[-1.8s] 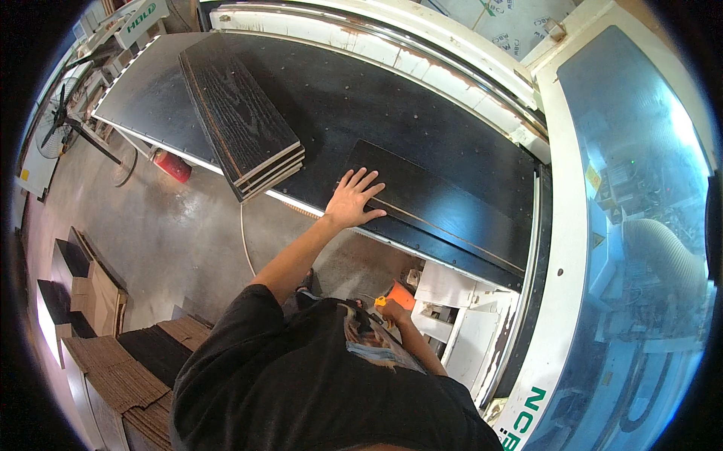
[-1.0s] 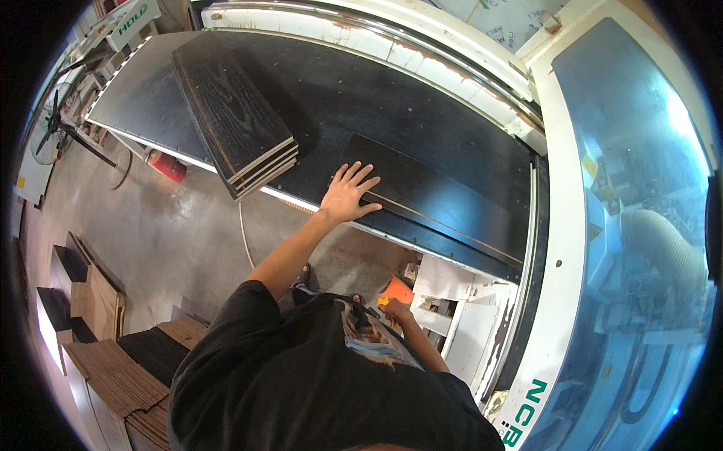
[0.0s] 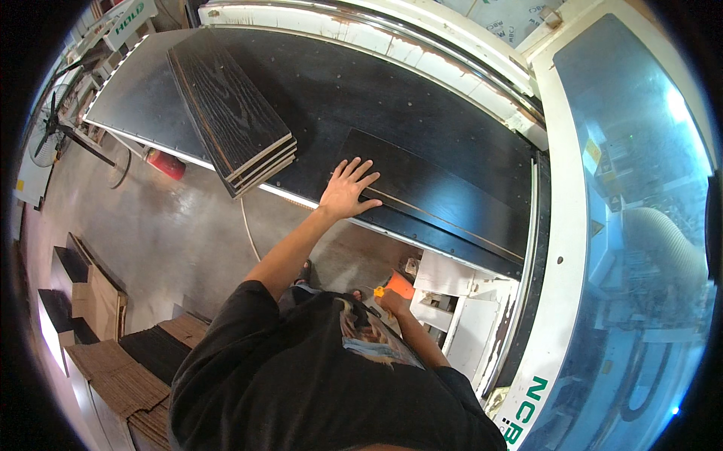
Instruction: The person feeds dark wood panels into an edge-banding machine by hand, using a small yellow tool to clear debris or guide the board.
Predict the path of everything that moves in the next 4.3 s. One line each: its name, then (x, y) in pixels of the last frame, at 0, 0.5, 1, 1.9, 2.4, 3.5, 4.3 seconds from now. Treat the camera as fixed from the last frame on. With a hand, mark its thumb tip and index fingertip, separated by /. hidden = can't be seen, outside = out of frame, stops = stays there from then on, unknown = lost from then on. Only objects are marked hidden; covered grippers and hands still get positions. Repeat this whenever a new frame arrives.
right hand: (374, 297)/(382, 298) (379, 305)/(388, 306) (360, 295)/(366, 296) (364, 296)/(371, 300) (369, 302)/(380, 304) (362, 303)/(372, 308) (366, 302)/(374, 307)

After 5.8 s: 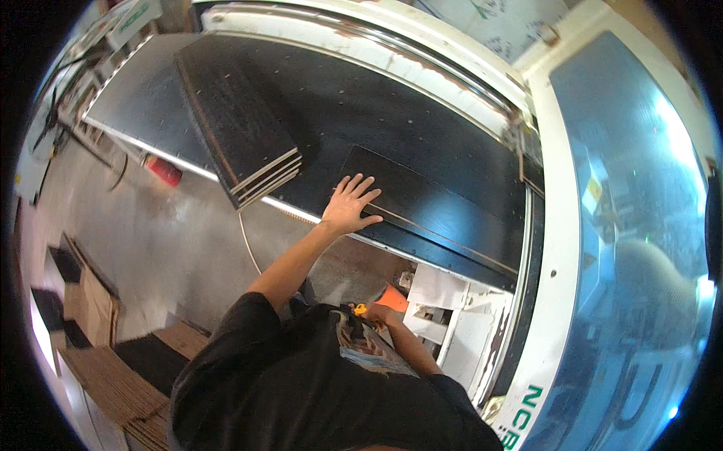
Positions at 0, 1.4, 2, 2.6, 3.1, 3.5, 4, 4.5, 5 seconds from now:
yellow air blow gun: (360, 309) (481, 235) (489, 266) (512, 301) (500, 322) (498, 329) stops
dark grooved wood panel: (532, 173) (532, 173) (500, 144) (485, 158) (459, 159) (457, 154) (435, 138) (370, 124) (267, 91)
left hand: (381, 219)/(378, 190) (414, 187)/(414, 170) (474, 158)/(472, 139) (447, 181)/(449, 158) (381, 145)/(375, 128) (350, 139)/(330, 117) (342, 105)/(322, 97) (260, 112)/(239, 101) (246, 130)/(224, 119)
right hand: (358, 318)/(366, 322) (474, 237)/(471, 246) (485, 264)/(476, 274) (505, 298)/(508, 304) (498, 320)/(509, 322) (495, 215)/(506, 211) (498, 202)/(497, 214) (458, 196)/(456, 198) (371, 209)/(360, 205)

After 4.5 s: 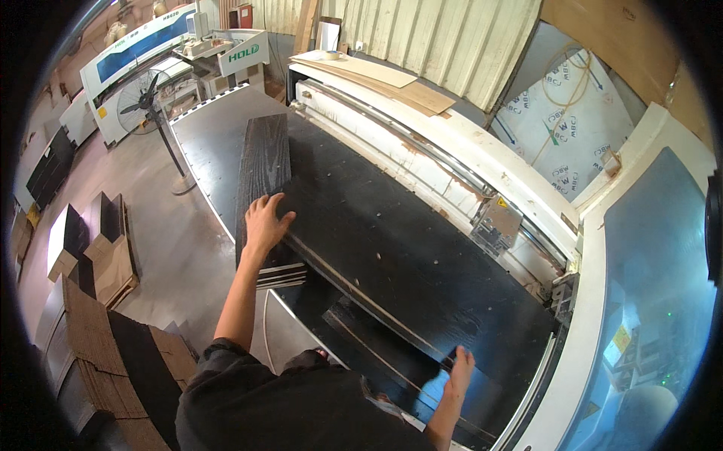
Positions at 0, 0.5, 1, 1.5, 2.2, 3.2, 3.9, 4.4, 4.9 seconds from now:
dark grooved wood panel: (401, 366) (401, 366) (401, 366) (401, 366) (401, 366) (414, 371) (486, 299) (501, 290) (507, 293)
dark grooved wood panel: (367, 265) (295, 201) (290, 198) (281, 190) (261, 188) stops
left hand: (291, 214)/(277, 196) (277, 224)/(265, 204) (269, 226)/(261, 209) (264, 223)/(251, 207) (253, 231)/(243, 216) (351, 336)/(362, 315) (425, 282)/(433, 263) (440, 264)/(447, 252) (451, 268)/(458, 255)
right hand: (461, 348)/(461, 349) (354, 339)/(347, 331) (341, 295)/(349, 282) (301, 258)/(325, 234) (285, 248)/(307, 225) (400, 392)/(424, 376) (489, 327)/(502, 319) (509, 322)/(529, 335) (509, 322)/(530, 336)

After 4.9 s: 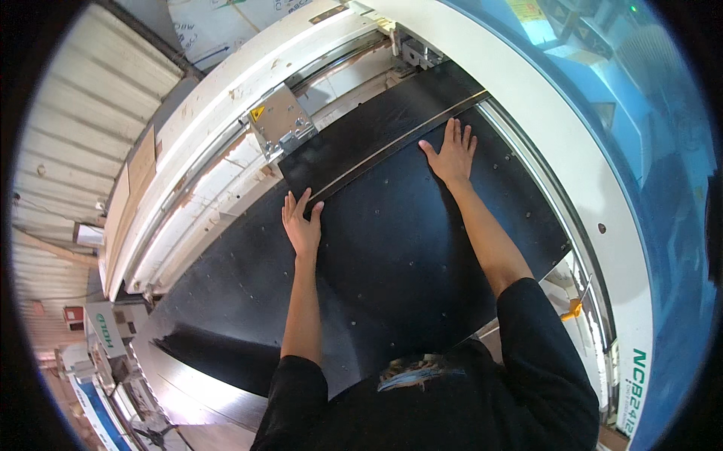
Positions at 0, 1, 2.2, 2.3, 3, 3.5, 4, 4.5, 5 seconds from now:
dark grooved wood panel: (382, 130) (371, 141) (371, 135) (372, 134) (411, 111) (411, 111) hidden hidden hidden
left hand: (321, 203)/(308, 189) (325, 201)/(292, 193) (327, 201)/(294, 193) (326, 200)/(294, 192) (321, 192)/(293, 183) (311, 181)/(292, 172) (375, 215)/(356, 201) (442, 268)/(430, 254) outside
right hand: (421, 141)/(454, 119) (422, 134)/(450, 104) (423, 133)/(449, 104) (423, 133)/(449, 104) (427, 224)/(442, 198) (457, 364)/(469, 354) (456, 413)/(463, 407) outside outside

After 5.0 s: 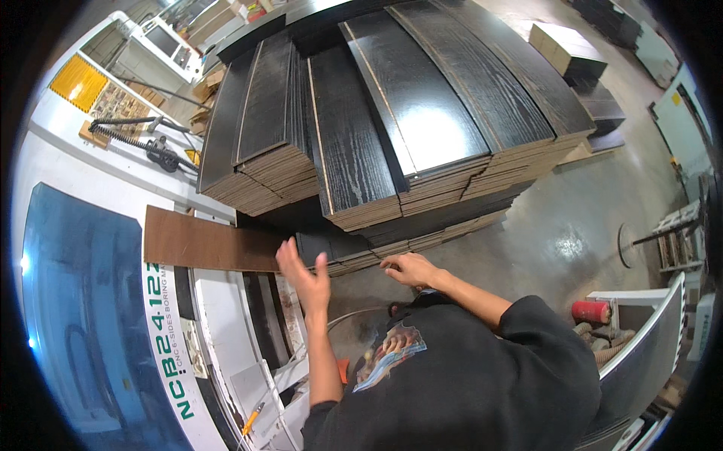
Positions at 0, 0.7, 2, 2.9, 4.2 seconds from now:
bundle of dark wood panels: (418, 99) (418, 99) (390, 89) (443, 185) (449, 174)
left hand: (325, 256)/(291, 240) (424, 196)/(385, 165) (385, 170)/(369, 165) (447, 323)/(450, 296) (375, 49)/(362, 68)
right hand: (388, 273)/(385, 265) (442, 240)/(440, 235) (450, 161)/(453, 152) (546, 295)/(549, 280) (513, 312)/(500, 297)

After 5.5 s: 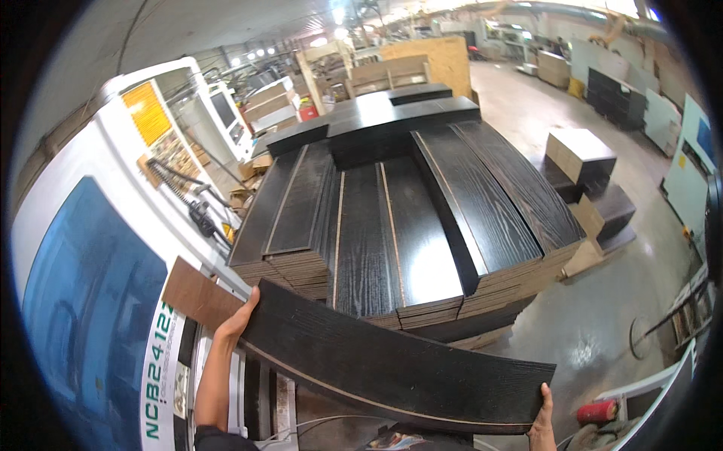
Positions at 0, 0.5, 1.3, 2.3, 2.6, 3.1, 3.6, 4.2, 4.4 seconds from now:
bundle of dark wood panels: (390, 366) outside outside outside outside outside outside outside outside
left hand: (255, 291)/(265, 301) outside unknown
right hand: (545, 384)/(525, 383) (427, 370)/(420, 374) (257, 417)/(271, 423) outside outside/(252, 450) outside outside outside outside

